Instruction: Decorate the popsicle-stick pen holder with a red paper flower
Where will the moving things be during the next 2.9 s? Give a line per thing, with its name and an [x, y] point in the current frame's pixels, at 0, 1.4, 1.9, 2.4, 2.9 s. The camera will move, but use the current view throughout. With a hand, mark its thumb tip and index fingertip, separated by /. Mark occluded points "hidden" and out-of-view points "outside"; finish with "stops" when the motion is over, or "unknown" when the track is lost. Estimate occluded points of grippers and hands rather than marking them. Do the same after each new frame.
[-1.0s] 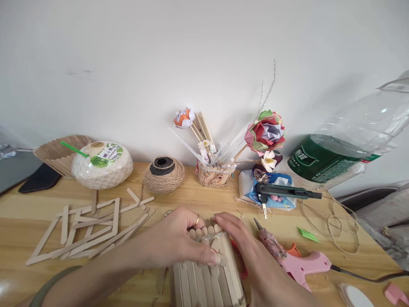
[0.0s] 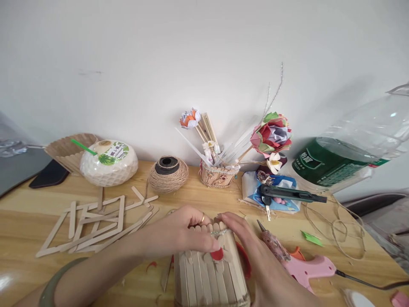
left hand: [225, 246]/[204, 252] [227, 259]/[207, 260] [224, 233]/[199, 244] [220, 218]/[215, 231] [181, 167]/[173, 196]

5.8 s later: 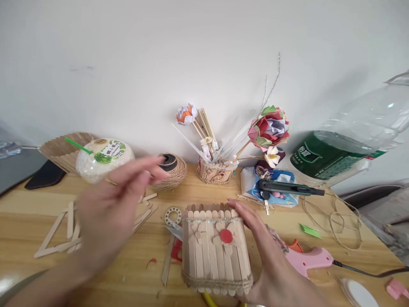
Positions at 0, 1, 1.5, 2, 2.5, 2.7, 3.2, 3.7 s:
right hand: [229, 279]/[235, 206] [225, 280]/[231, 207] [225, 274]/[232, 207] [226, 275]/[232, 206] [224, 281]/[230, 209] stops

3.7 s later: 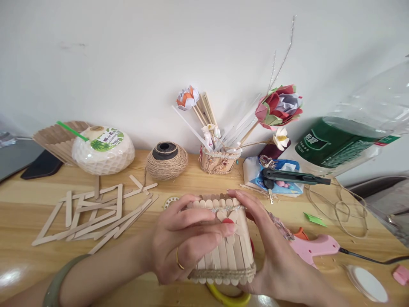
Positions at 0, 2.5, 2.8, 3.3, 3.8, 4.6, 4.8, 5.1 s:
popsicle-stick pen holder: [219, 240] [213, 257] [215, 271] [217, 285] [216, 276] [191, 187] [195, 189] [195, 189]
red paper scrap with cut-out hole: [181, 240] [181, 240] [181, 240] [181, 240] [181, 240] [181, 240] [181, 246] [190, 231]
left hand: [205, 245]/[217, 248] [177, 181]/[185, 176] [225, 268]/[231, 238] [224, 267]/[202, 266] [226, 266]/[209, 268] [181, 153]/[197, 161] [192, 170]/[198, 165] [190, 169]/[195, 165]
right hand: [229, 270]/[236, 194] [224, 275]/[234, 205] [228, 274]/[236, 214] unknown

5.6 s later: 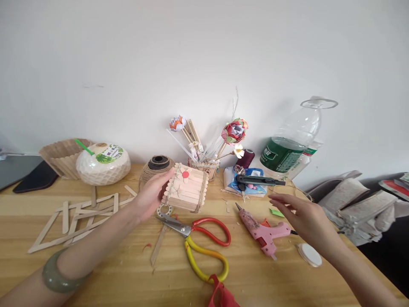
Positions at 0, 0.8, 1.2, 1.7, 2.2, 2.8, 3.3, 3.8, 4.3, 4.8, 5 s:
small green paper piece: [277, 213] [274, 202] [244, 192] [192, 193] [194, 195] [194, 203] [191, 199] [188, 192] [232, 212] [225, 209] [223, 209]
thin wooden stick sliver: hidden hidden hidden hidden hidden hidden hidden [212, 214] [236, 207] [232, 192] [231, 192]
left hand: [178, 170]/[187, 172] [183, 176]/[186, 178] [185, 177]/[189, 180] [182, 178]/[182, 171] [194, 200]/[203, 198] [196, 211]/[200, 211] [201, 202]/[198, 210] [190, 191]/[190, 200] [228, 206]/[227, 213] [173, 165]/[175, 169] [180, 165]/[180, 169]
right hand: [274, 200]/[268, 199] [273, 202]/[273, 201] [252, 193]/[251, 169] [208, 194]/[209, 163] [199, 198]/[209, 166] [199, 207]/[202, 174] [200, 208]/[201, 170] [212, 214]/[223, 179] [236, 208]/[238, 190] [240, 198]/[235, 195] [240, 202]/[233, 182]

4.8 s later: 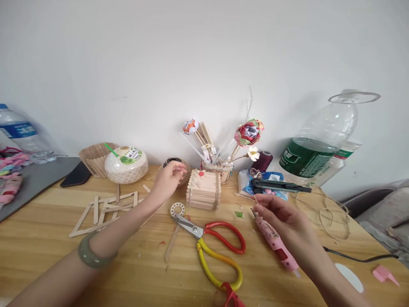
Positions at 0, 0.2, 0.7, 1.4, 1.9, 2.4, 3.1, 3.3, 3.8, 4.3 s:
popsicle-stick pen holder: [204, 189] [204, 189] [204, 189] [204, 189] [204, 189] [208, 189] [208, 222] stops
small green paper piece: [238, 214] [236, 214] [229, 221] [216, 233] [227, 211] [220, 212] [216, 249] stops
thin wooden stick sliver: [246, 197] [245, 197] [243, 278] [249, 278] [238, 199] [215, 189] [211, 209] [211, 209] [211, 213] [210, 214]
left hand: [186, 167]/[188, 171] [193, 167]/[193, 171] [233, 227]/[235, 228] [209, 210]/[205, 224] [190, 171]/[188, 182] [205, 175]/[208, 182] [203, 203]/[203, 213] stops
right hand: [255, 204]/[250, 200] [255, 208]/[247, 186] [250, 275]/[219, 225] [261, 275]/[226, 229] [239, 202]/[232, 197] [221, 190]/[219, 192] [217, 208]/[215, 213] [218, 211]/[214, 214] [220, 214]/[212, 219] [217, 215]/[211, 218]

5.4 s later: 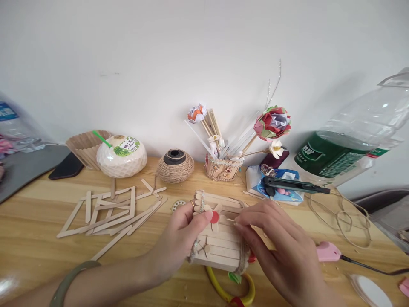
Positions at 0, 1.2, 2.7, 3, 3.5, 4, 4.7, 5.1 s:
popsicle-stick pen holder: [219, 233] [219, 239] [219, 241] [220, 240] [221, 242] [227, 247] [212, 219] [214, 222]
red paper scrap with cut-out hole: [237, 302] [237, 302] [237, 302] [237, 302] [237, 302] [237, 302] [237, 302] outside
thin wooden stick sliver: [231, 220] [226, 225] [226, 227] [226, 226] [228, 225] [248, 214] hidden hidden
left hand: [212, 209]/[210, 223] [212, 213]/[205, 228] [212, 212]/[208, 227] [213, 212]/[206, 228] [217, 215]/[210, 230] [221, 219]/[216, 234] [209, 195]/[204, 207] [210, 197]/[206, 208]
right hand: [241, 223]/[235, 229] [241, 232]/[228, 229] [241, 236]/[228, 229] [241, 235]/[229, 230] [243, 235]/[230, 229] [264, 219]/[259, 223] [257, 296]/[264, 282] outside

